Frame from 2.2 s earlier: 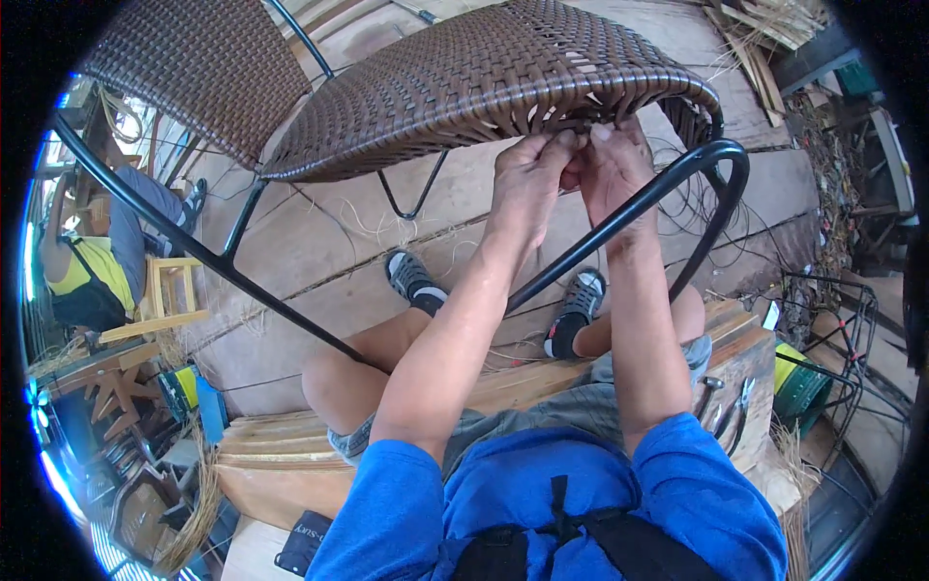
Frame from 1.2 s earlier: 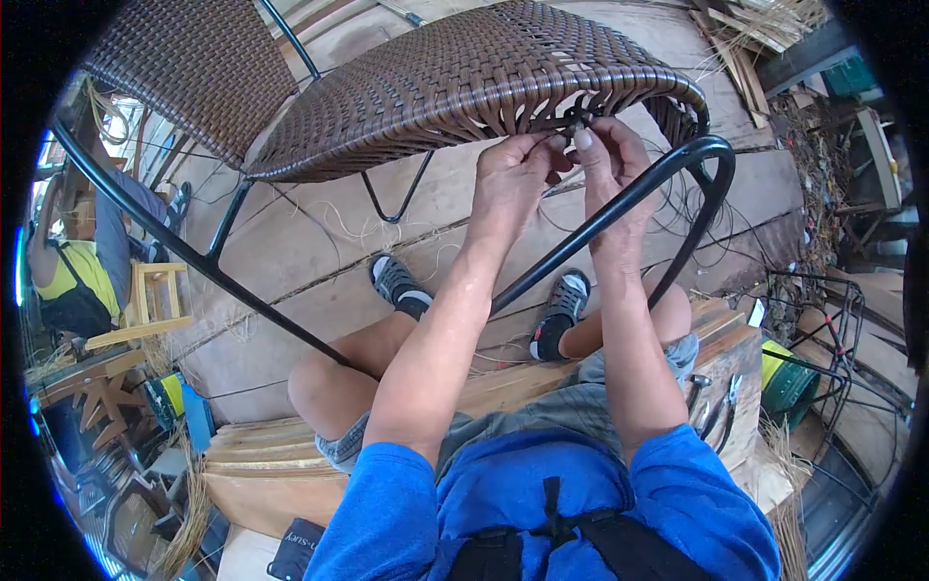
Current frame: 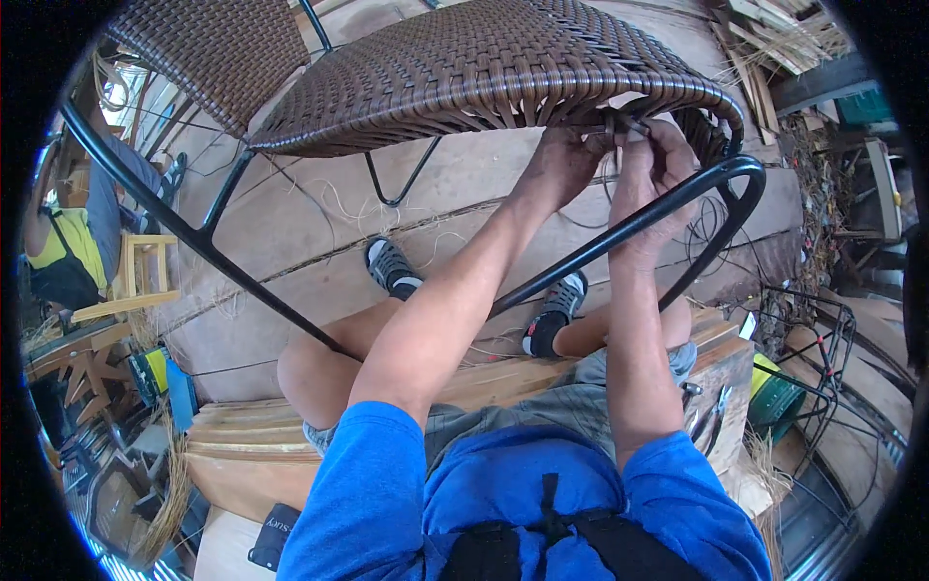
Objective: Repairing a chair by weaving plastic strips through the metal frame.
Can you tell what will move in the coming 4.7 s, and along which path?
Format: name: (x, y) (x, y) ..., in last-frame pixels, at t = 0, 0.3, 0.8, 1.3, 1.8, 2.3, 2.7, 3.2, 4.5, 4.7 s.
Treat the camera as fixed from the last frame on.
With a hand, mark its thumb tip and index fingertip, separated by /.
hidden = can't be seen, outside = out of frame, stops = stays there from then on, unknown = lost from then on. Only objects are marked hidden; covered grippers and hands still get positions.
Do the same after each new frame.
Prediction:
brown woven chair with black metal frame: (414, 84) (422, 84) (404, 86) (379, 82) (380, 80) (387, 79) (397, 75) (391, 76) (385, 86) (387, 86)
brown plastic weaving strip: (615, 128) (611, 159) (588, 170) (586, 152) (581, 153) (578, 165) (571, 166) (568, 166) (578, 169) (579, 170)
left hand: (616, 139)/(620, 124) (593, 140)/(602, 152) (584, 213)/(590, 228) (586, 185)/(589, 206) (569, 192)/(563, 196) (576, 207)/(565, 238) (571, 205)/(563, 239) (566, 204)/(563, 240) (556, 177)/(564, 189) (552, 189)/(561, 194)
right hand: (635, 142)/(639, 128) (614, 197)/(619, 198) (593, 222)/(573, 225) (605, 193)/(593, 179) (599, 148)/(589, 147) (592, 134)/(591, 131) (594, 148)/(586, 162) (601, 167)/(589, 163) (582, 173)/(552, 163) (599, 165)/(554, 157)

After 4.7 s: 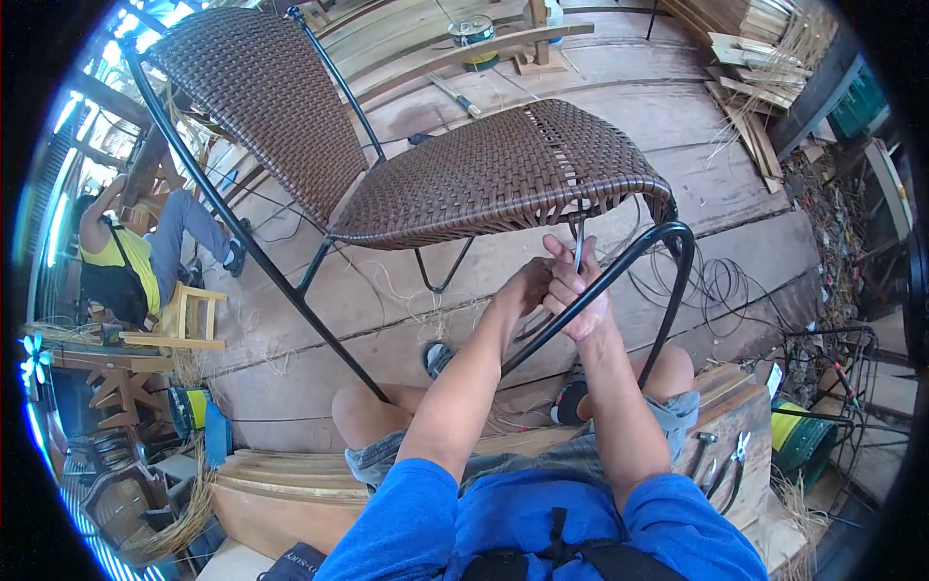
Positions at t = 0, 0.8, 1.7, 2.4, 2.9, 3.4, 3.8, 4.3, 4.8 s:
brown woven chair with black metal frame: (428, 189) (430, 190) (428, 197) (425, 196) (429, 186) (415, 193) (415, 212) (420, 215) (422, 208)
brown plastic weaving strip: (578, 250) (588, 229) (585, 227) (575, 244) (567, 249) (558, 260) (539, 272) (559, 281) (576, 266)
left hand: (561, 269)/(568, 272) (588, 232)/(582, 242) (581, 248)/(594, 238) (577, 258)/(582, 253) (558, 258)/(575, 276) (548, 295)/(561, 304) (521, 307)/(537, 316) (548, 330)/(556, 340) (556, 250)/(569, 248)
right hand: (589, 243)/(552, 240) (593, 231)/(577, 246) (623, 213)/(618, 211) (604, 273)/(588, 277) (576, 226)/(574, 216) (592, 230)/(589, 235) (583, 262)/(573, 256) (561, 275)/(565, 294) (578, 266)/(576, 298)

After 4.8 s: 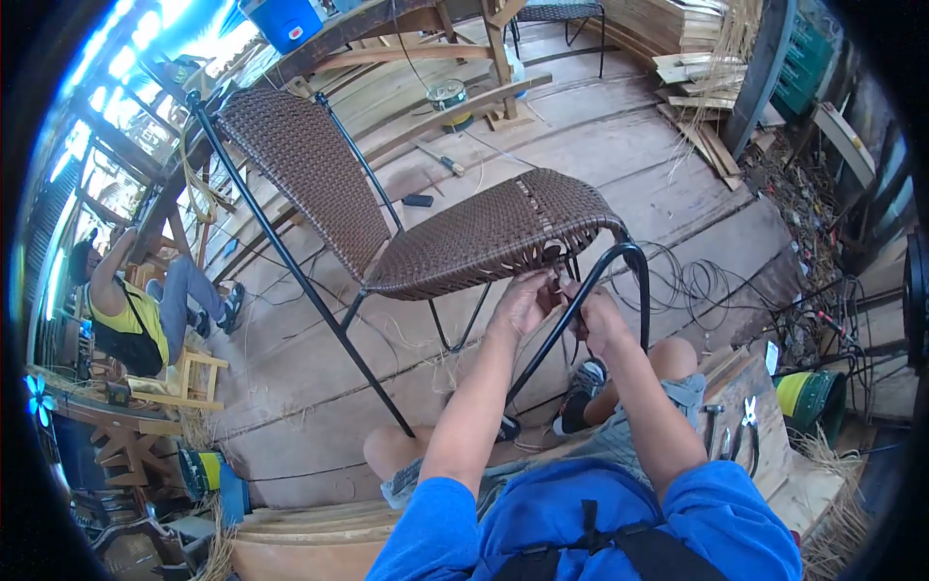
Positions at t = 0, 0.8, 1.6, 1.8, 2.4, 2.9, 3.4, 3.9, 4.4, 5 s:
left hand: (548, 271)/(558, 268) (554, 273)/(558, 267) (551, 272)/(560, 276) (555, 284)/(564, 292) (563, 310)/(564, 323) (557, 292)/(562, 302) (570, 267)/(574, 271) (560, 274)/(571, 272) stops
right hand: (568, 276)/(571, 303) (568, 276)/(575, 303) (577, 294)/(567, 303) (577, 314)/(575, 307) (588, 303)/(578, 301) (573, 295)/(570, 297) (580, 281)/(573, 277) (605, 261)/(598, 255) (591, 292)/(589, 274) (596, 276)/(593, 271)

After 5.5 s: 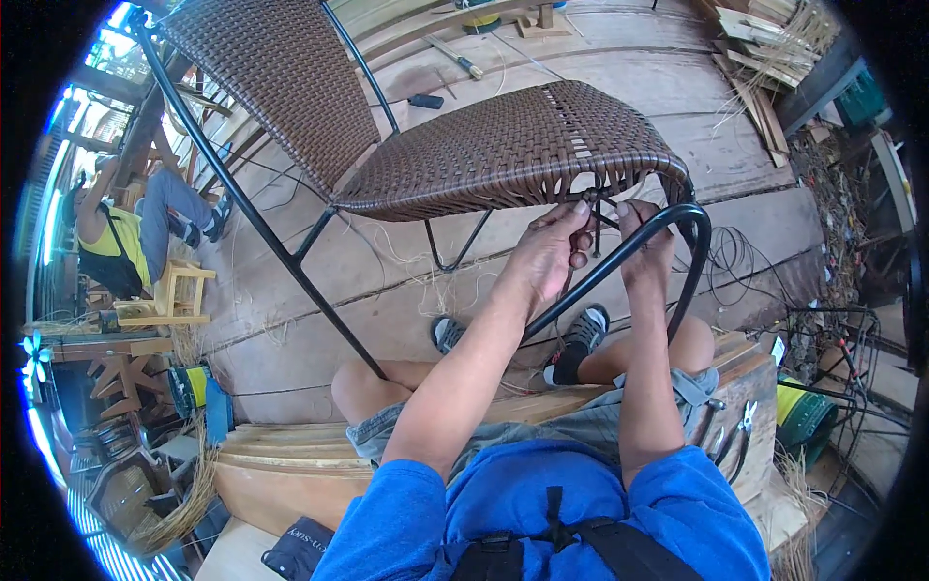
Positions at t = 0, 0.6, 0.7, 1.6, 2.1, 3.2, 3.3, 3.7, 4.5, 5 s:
brown plastic weaving strip: (601, 212) (601, 214) (600, 214) (601, 215) (598, 215) (596, 218) (596, 221) (618, 248) (619, 259) (613, 258)
left hand: (582, 206)/(588, 211) (586, 207)/(587, 208) (586, 208)/(589, 210) (588, 211)/(594, 217) (584, 210)/(590, 218) (576, 209)/(587, 213) (573, 209)/(584, 212) (571, 208)/(581, 212) (587, 234)/(583, 203) (596, 205)/(586, 203)
right hand: (620, 209)/(624, 207) (613, 200)/(616, 199) (613, 199)/(615, 196) (625, 198)/(629, 191) (613, 202)/(617, 196) (595, 236)/(588, 238) (606, 243)/(598, 252) (646, 296)/(627, 296) (633, 315)/(620, 317) (613, 320)/(598, 327)

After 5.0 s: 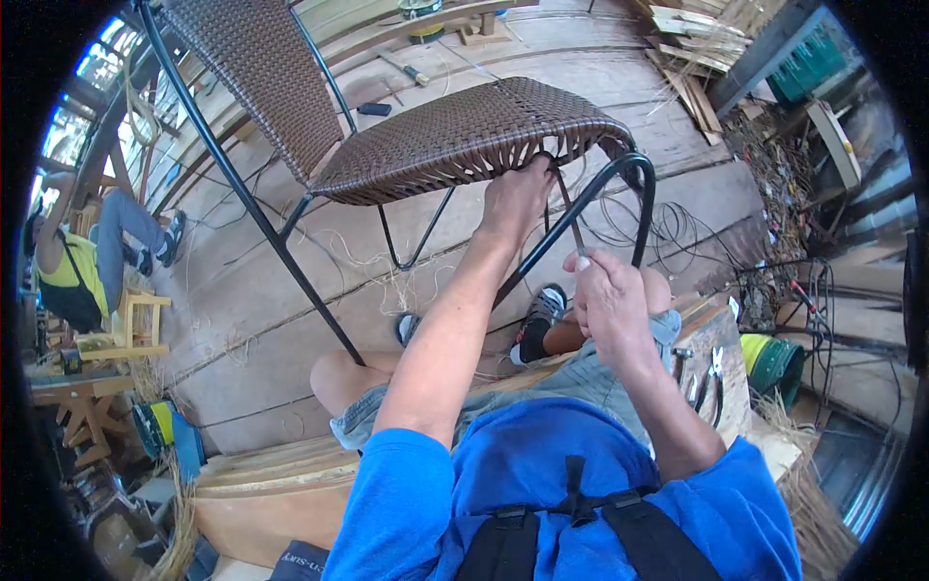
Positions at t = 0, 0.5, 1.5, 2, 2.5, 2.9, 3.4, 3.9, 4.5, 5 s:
brown plastic weaving strip: (572, 215) (574, 225) (538, 110) (459, 111) (458, 113) (468, 102) (481, 105) (475, 107) (474, 87) (541, 91)
left hand: (550, 176)/(541, 177) (557, 193)/(552, 169) (533, 36)/(543, 83) (509, 19)/(513, 75) (500, 16)/(514, 68) (501, 10)/(518, 58) (496, 14)/(516, 56) (493, 13)/(512, 52) (502, 19)/(526, 57) (541, 38)/(541, 50)
right hand: (583, 259)/(570, 269) (584, 275)/(568, 272) (570, 161)/(545, 152) (558, 158)/(538, 155) (554, 158)/(534, 159) (548, 164)/(537, 159) (556, 160)/(539, 156) (552, 158)/(534, 157) (577, 219)/(577, 206) (534, 81)/(525, 77)

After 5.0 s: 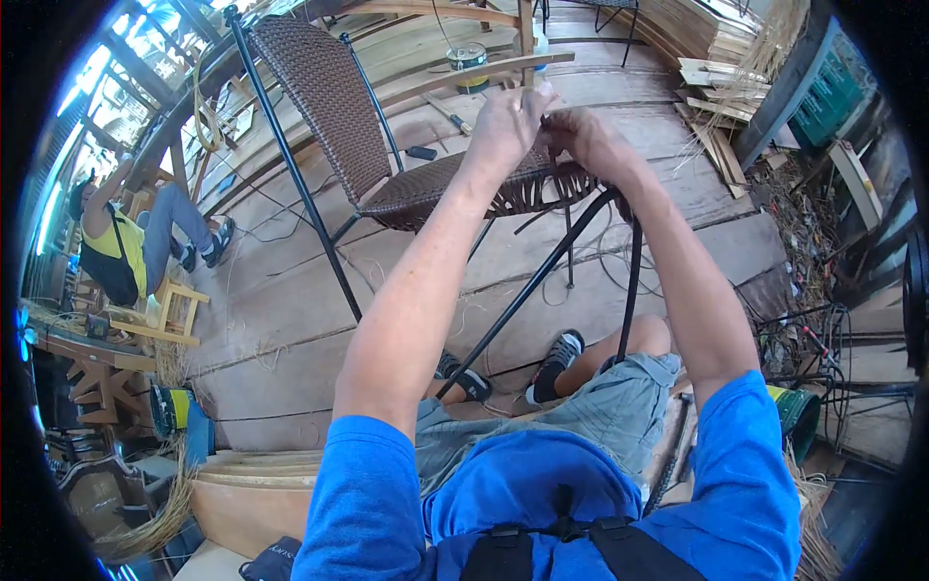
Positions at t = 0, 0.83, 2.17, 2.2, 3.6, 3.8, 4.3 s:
brown woven chair with black metal frame: (424, 189) (439, 196) (428, 194) (429, 192) (437, 180) (433, 190) (443, 183)
brown plastic weaving strip: (549, 145) (531, 172) (533, 133) (533, 130) (516, 117) (518, 136) (490, 144)
left hand: (546, 99)/(549, 110) (453, 556)/outside (531, 229)/(534, 230) (534, 225)/(537, 224) (549, 194)/(537, 173) (556, 214)/(541, 192) (553, 224)/(534, 200)
right hand: (543, 136)/(538, 133) (545, 128)/(550, 135) (550, 123)/(565, 131) (549, 125)/(561, 132) (535, 142)/(542, 150) (543, 161)/(559, 168) (542, 135)/(547, 138)

